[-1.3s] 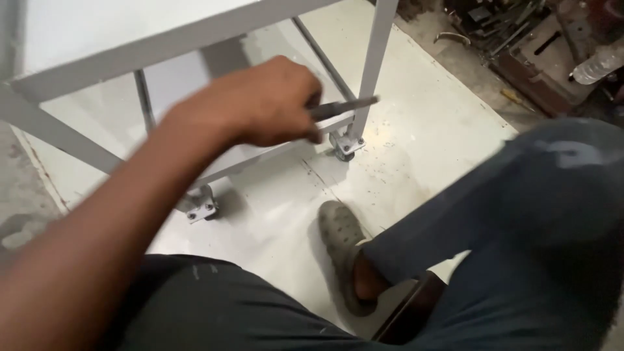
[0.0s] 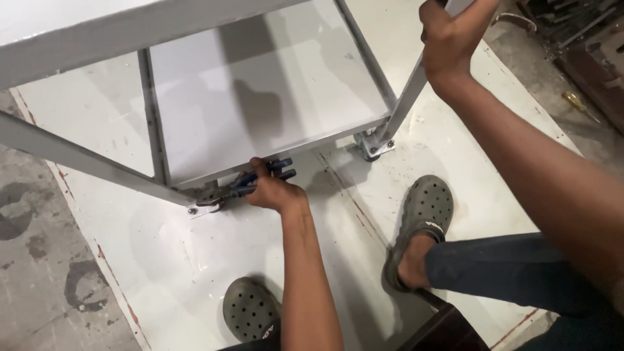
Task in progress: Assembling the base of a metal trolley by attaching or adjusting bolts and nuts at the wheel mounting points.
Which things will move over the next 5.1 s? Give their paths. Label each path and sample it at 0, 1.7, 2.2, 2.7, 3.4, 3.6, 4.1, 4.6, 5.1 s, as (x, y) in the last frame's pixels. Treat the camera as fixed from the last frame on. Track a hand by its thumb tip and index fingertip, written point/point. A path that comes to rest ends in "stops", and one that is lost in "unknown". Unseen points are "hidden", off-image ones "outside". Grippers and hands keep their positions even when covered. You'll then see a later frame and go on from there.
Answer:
blue-handled pliers: (244, 185) hidden hidden (391, 276) (423, 177) (436, 164) (436, 146) (433, 153) (427, 158)

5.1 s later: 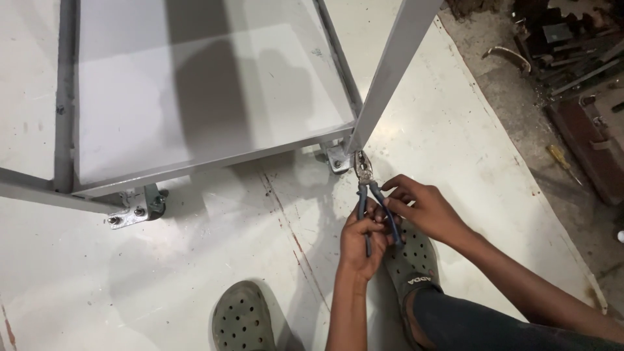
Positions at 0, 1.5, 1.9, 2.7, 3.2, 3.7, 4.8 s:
blue-handled pliers: (369, 193) (309, 231) stops
left hand: (377, 225)/(372, 211) (347, 159)/(362, 161) (348, 158)/(358, 159) (350, 160)/(359, 162) (351, 159)/(359, 161) (351, 159)/(360, 161) (348, 169)/(355, 168)
right hand: (387, 203)/(384, 191) (358, 157)/(360, 152) (356, 151)/(371, 128) (366, 154)/(362, 136) (365, 154)/(363, 140) (357, 155)/(359, 140) (360, 169)/(359, 162)

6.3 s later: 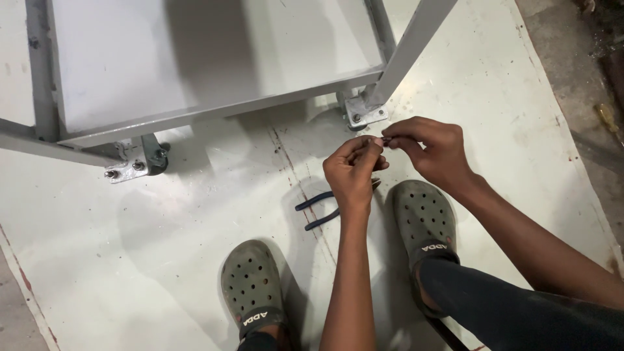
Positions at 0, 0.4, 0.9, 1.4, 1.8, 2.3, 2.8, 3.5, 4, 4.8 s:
small steel bolt: (384, 141) (382, 139) (389, 143) (385, 140) (385, 144) (391, 144) (391, 147) (400, 155) (390, 160) (389, 156)
small steel nut: hidden hidden (379, 144) (378, 144) (380, 145) (384, 147) (387, 148) (394, 157) (384, 162) (384, 159)
left hand: (374, 140)/(376, 139) (375, 139)/(378, 139) (383, 146)/(382, 139) (372, 140)/(375, 139) (372, 142)/(372, 141) (382, 150)/(378, 142) (381, 150)/(382, 141) (400, 161)/(399, 152) (388, 165)/(383, 152) (390, 166)/(383, 150)
right hand: (395, 139)/(388, 132) (394, 141)/(389, 136) (396, 134)/(393, 142) (396, 138)/(393, 137) (396, 148)/(393, 139) (400, 137)/(397, 142) (400, 148)/(398, 145) (409, 153)/(407, 149) (400, 160)/(398, 156) (399, 157)/(396, 153)

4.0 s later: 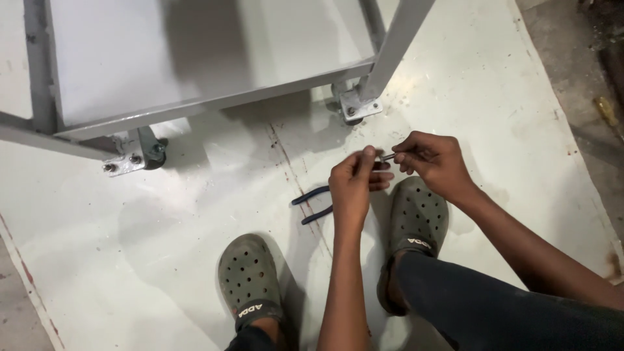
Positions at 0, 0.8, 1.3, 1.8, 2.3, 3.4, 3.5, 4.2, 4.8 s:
blue-handled pliers: (321, 201) (321, 201) (333, 189) (363, 170) (397, 150) (365, 206) stops
small steel bolt: (388, 157) (388, 154) (422, 148) (426, 140) stops
small steel nut: (382, 159) (383, 156) (419, 149) (423, 138) stops
left hand: (386, 162)/(382, 149) (389, 164)/(382, 148) (365, 179)/(357, 155) (382, 177)/(363, 163) (352, 115)/(345, 104) (340, 142)/(347, 101) (337, 139)/(340, 110) (336, 131)/(333, 107) (333, 118)/(327, 101)
right hand: (399, 157)/(397, 153) (398, 155)/(395, 151) (423, 142)/(417, 138) (397, 179)/(396, 157) (404, 193)/(397, 161) (384, 89)/(348, 120) (381, 89)/(349, 117) (377, 91)/(350, 112) (375, 92)/(349, 111)

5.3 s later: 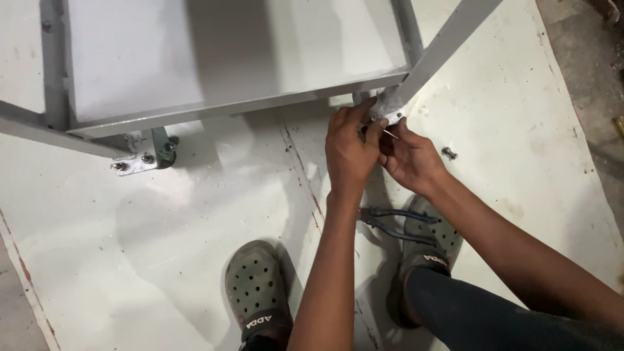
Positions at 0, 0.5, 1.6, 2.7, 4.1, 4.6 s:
small steel bolt: hidden hidden (367, 141) (400, 175) (449, 149) hidden
small steel nut: hidden hidden (348, 147) (394, 174) (445, 151) hidden
left hand: (382, 121)/(376, 110) (380, 121)/(373, 104) (356, 152)/(348, 141) (396, 177)/(395, 167) (399, 181)/(392, 157) (370, 143)/(365, 135)
right hand: (405, 116)/(379, 126) (388, 130)/(381, 130) (379, 138)/(373, 138) (406, 177)/(405, 173) (444, 161)/(446, 151) (453, 158)/(454, 149)

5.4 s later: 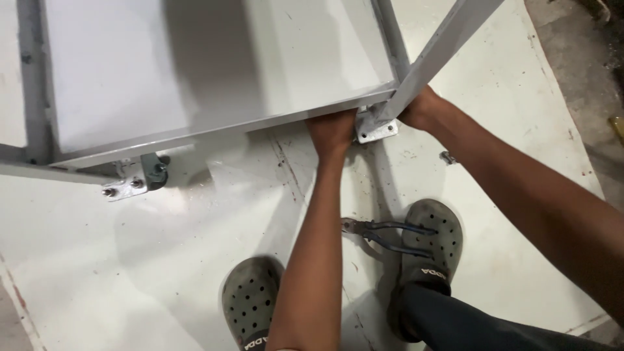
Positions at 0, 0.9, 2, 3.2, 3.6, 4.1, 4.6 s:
left hand: (362, 95)/(338, 86) (349, 116)/(342, 104) (352, 97)/(349, 90) (355, 99)/(349, 86) (345, 101)/(337, 91) (340, 92)/(335, 91) (328, 109)/(324, 106)
right hand: (387, 67)/(371, 74) (374, 66)/(358, 71) (370, 78)/(361, 78) (375, 73)/(364, 78) (375, 78)/(365, 83) (376, 75)/(362, 80) (378, 65)/(362, 75)

